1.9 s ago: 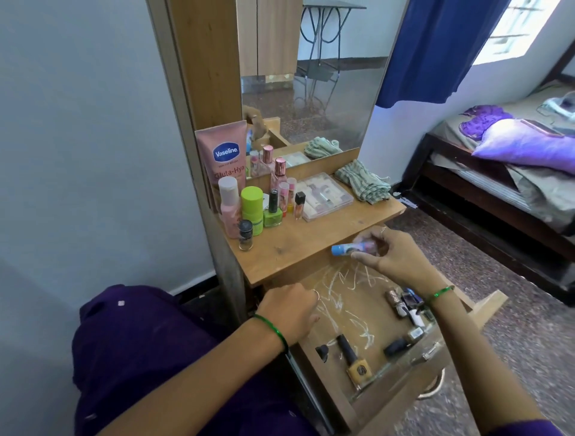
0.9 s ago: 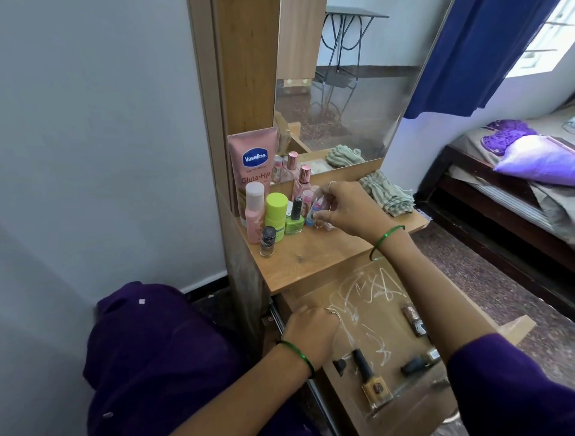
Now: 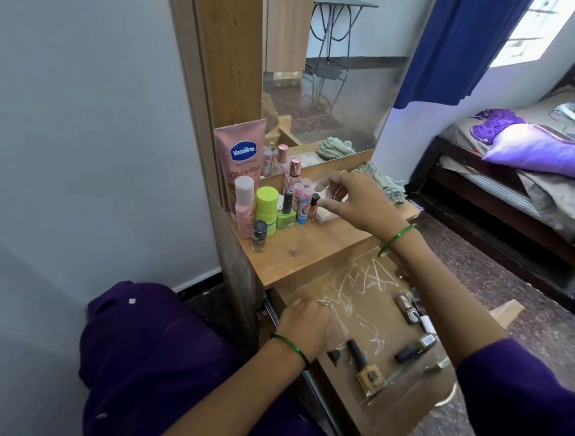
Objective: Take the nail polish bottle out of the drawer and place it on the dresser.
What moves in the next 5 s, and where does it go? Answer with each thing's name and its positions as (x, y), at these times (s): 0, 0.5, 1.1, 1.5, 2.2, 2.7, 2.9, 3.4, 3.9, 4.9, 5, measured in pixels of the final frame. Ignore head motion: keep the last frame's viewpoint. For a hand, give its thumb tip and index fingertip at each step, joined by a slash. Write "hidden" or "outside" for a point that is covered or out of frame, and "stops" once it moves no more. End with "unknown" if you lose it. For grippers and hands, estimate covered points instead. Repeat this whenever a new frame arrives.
yellow nail polish bottle: (367, 372) (367, 372) (370, 377) (360, 331) (280, 229) (276, 233) (277, 234) (276, 234) (275, 233) (274, 228) (274, 228)
glitter nail polish bottle: (407, 307) (407, 307) (397, 305) (397, 294) (388, 296) (352, 276) (335, 262) (309, 233) (293, 222) stops
left hand: (325, 316)/(325, 316) (333, 316)/(329, 313) (355, 339)/(363, 340) (360, 319)/(363, 317) (286, 217)/(288, 209) (277, 214)/(281, 218) (277, 213)/(281, 215) (279, 213)/(286, 206) (282, 212)/(285, 205) (342, 349)/(349, 319) (344, 361)/(351, 333)
right hand: (319, 201)/(318, 191) (422, 273)/(424, 273) (398, 312)/(396, 301) (390, 304)/(394, 294) (376, 295)/(383, 278) (343, 267)/(335, 256) (323, 268)/(322, 254) (298, 246)/(302, 229) (296, 234)/(299, 216) (395, 279)/(401, 270) (398, 280)/(399, 267)

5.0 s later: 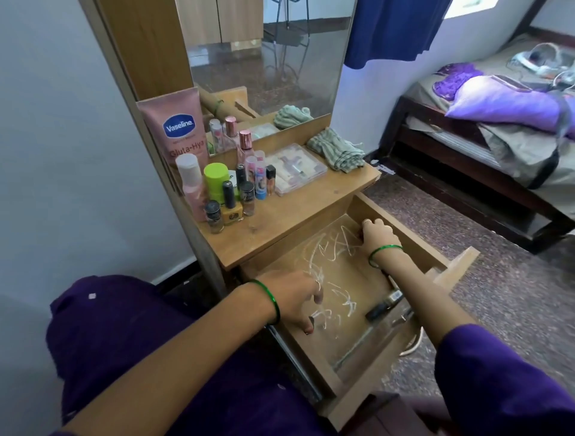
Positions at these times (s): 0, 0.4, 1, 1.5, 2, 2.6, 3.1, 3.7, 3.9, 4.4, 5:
pale blue nail polish bottle with black cap: (310, 323) (314, 324) (262, 219) (264, 204) (263, 205) (262, 200) (259, 189) stops
dark red nail polish bottle: (374, 239) (362, 233) (307, 200) (275, 195) (275, 192) (272, 186) stops
blue nail polish bottle with silver cap: (390, 259) (390, 259) (390, 259) (390, 259) (390, 259) (390, 259) (391, 257) (341, 261) (352, 251) (344, 247) (261, 216)
dark nail polish bottle with white cap: (392, 277) (392, 277) (392, 277) (392, 277) (392, 277) (392, 277) (392, 277) (355, 292) (361, 298) (359, 274) (219, 225)
left hand: (314, 328)/(320, 300) (318, 304)/(312, 300) (264, 200)/(265, 197) (269, 177)/(265, 170) (264, 173)/(263, 166) (265, 174)/(263, 164) (333, 247)/(335, 239) (339, 285)/(345, 277) (348, 288)/(358, 282) (350, 280)/(355, 269) (224, 221)/(215, 203)
right hand: (366, 243)/(366, 231) (359, 242)/(362, 230) (310, 203)/(308, 196) (278, 193)/(279, 190) (281, 200)/(282, 188) (308, 206)/(305, 198) (408, 262)/(407, 258) (349, 272)/(346, 269) (359, 254)/(360, 248) (347, 246)/(347, 240) (263, 205)/(265, 195)

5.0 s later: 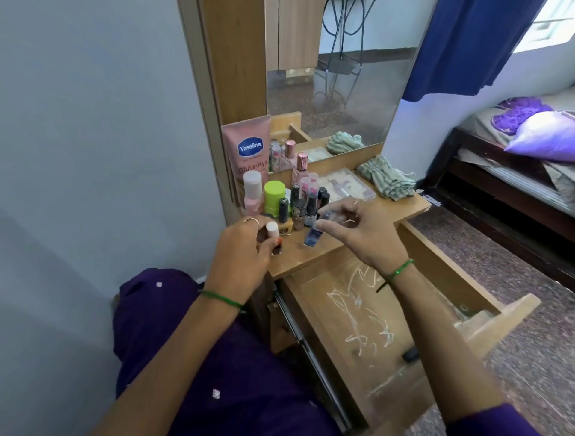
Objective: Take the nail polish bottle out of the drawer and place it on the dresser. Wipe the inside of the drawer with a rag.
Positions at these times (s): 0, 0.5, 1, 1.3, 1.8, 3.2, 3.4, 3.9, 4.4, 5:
blue nail polish bottle with silver cap: (315, 234) (286, 237) stops
beige nail polish bottle with black cap: (411, 355) (411, 355) (411, 355) (411, 355) (411, 355) (353, 269) (317, 232) (300, 226) stops
green checked rag: (386, 177) (386, 177) (386, 177) (386, 177) (386, 177) (386, 177) (386, 177) (386, 177) (373, 167) (406, 169)
left hand: (278, 234)/(272, 217) (279, 235)/(275, 225) (281, 248)/(269, 233) (277, 251)/(266, 239) (298, 257)/(281, 250) (347, 320)/(348, 310) (345, 315)/(346, 310) (342, 312)/(344, 306) (334, 311)/(339, 300) (320, 304)/(323, 296)
right hand: (316, 224)/(319, 215) (282, 227)/(285, 217) (288, 241)/(289, 224) (290, 251)/(290, 236) (337, 250)/(338, 239) (350, 281)/(346, 280) (309, 238)/(309, 240) (298, 234)/(306, 228) (368, 168)/(368, 178) (412, 176)/(408, 163)

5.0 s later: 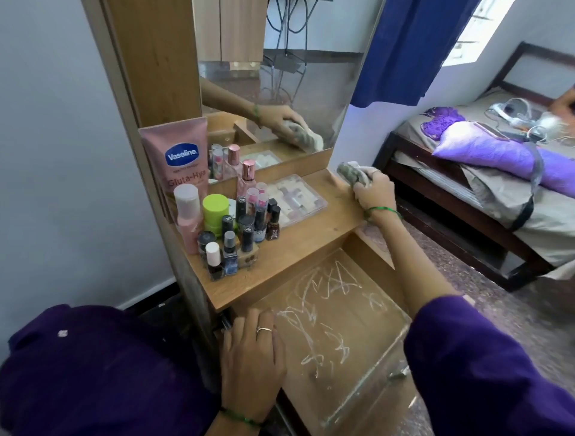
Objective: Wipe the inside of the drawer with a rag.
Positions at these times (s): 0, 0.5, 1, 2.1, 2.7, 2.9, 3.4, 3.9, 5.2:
green checked rag: (354, 174) (350, 265) (335, 260) (268, 310) (293, 352) (332, 391) (345, 278) (361, 299) (323, 376)
left hand: (274, 332)/(276, 320) (272, 339)/(255, 312) (266, 331)/(223, 303) (255, 315)/(241, 307) (257, 315)/(233, 303) (257, 316)/(230, 302) stops
right hand: (361, 185)/(356, 170) (358, 274)/(352, 257) (332, 271)/(339, 251) (268, 335)/(265, 298) (311, 358)/(301, 356) (332, 372)/(316, 379) (365, 293)/(355, 282) (367, 314)/(372, 293) (314, 372)/(325, 354)

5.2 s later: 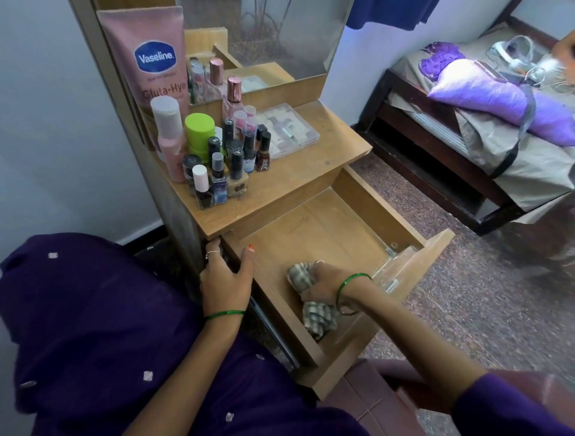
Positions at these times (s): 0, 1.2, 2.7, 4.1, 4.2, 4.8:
green checked rag: (312, 298) (357, 240) (311, 210) (326, 311) (330, 310) (340, 302)
left hand: (250, 244)/(219, 232) (252, 246)/(222, 234) (238, 243)/(220, 235) (250, 245)/(223, 236) stops
right hand: (303, 295)/(314, 281) (361, 255)/(371, 228) (318, 224)/(316, 215) (322, 302)/(324, 302) (324, 303)/(330, 304) (338, 293)/(339, 296)

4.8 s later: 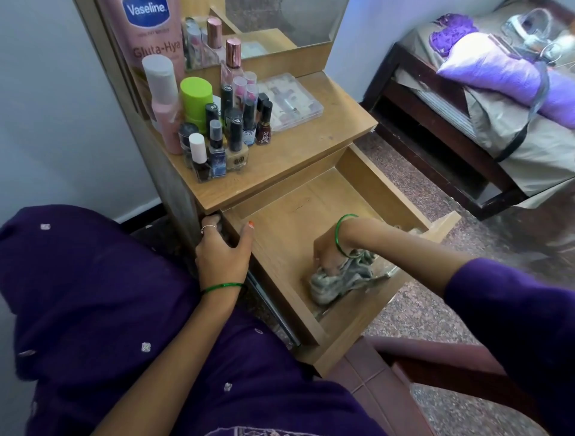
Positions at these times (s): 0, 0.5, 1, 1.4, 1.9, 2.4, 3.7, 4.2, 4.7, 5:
green checked rag: (340, 280) (331, 287) (328, 183) (346, 194) (349, 196) (362, 202) (310, 293) (370, 227) (388, 216) (313, 284)
right hand: (338, 271)/(339, 274) (327, 283)/(324, 285) (337, 195)/(335, 188) (354, 211)/(351, 201) (357, 202)/(356, 199) (370, 202)/(377, 201) (320, 293)/(311, 296) (345, 254)/(342, 251) (364, 253)/(355, 244) (315, 277)/(308, 281)

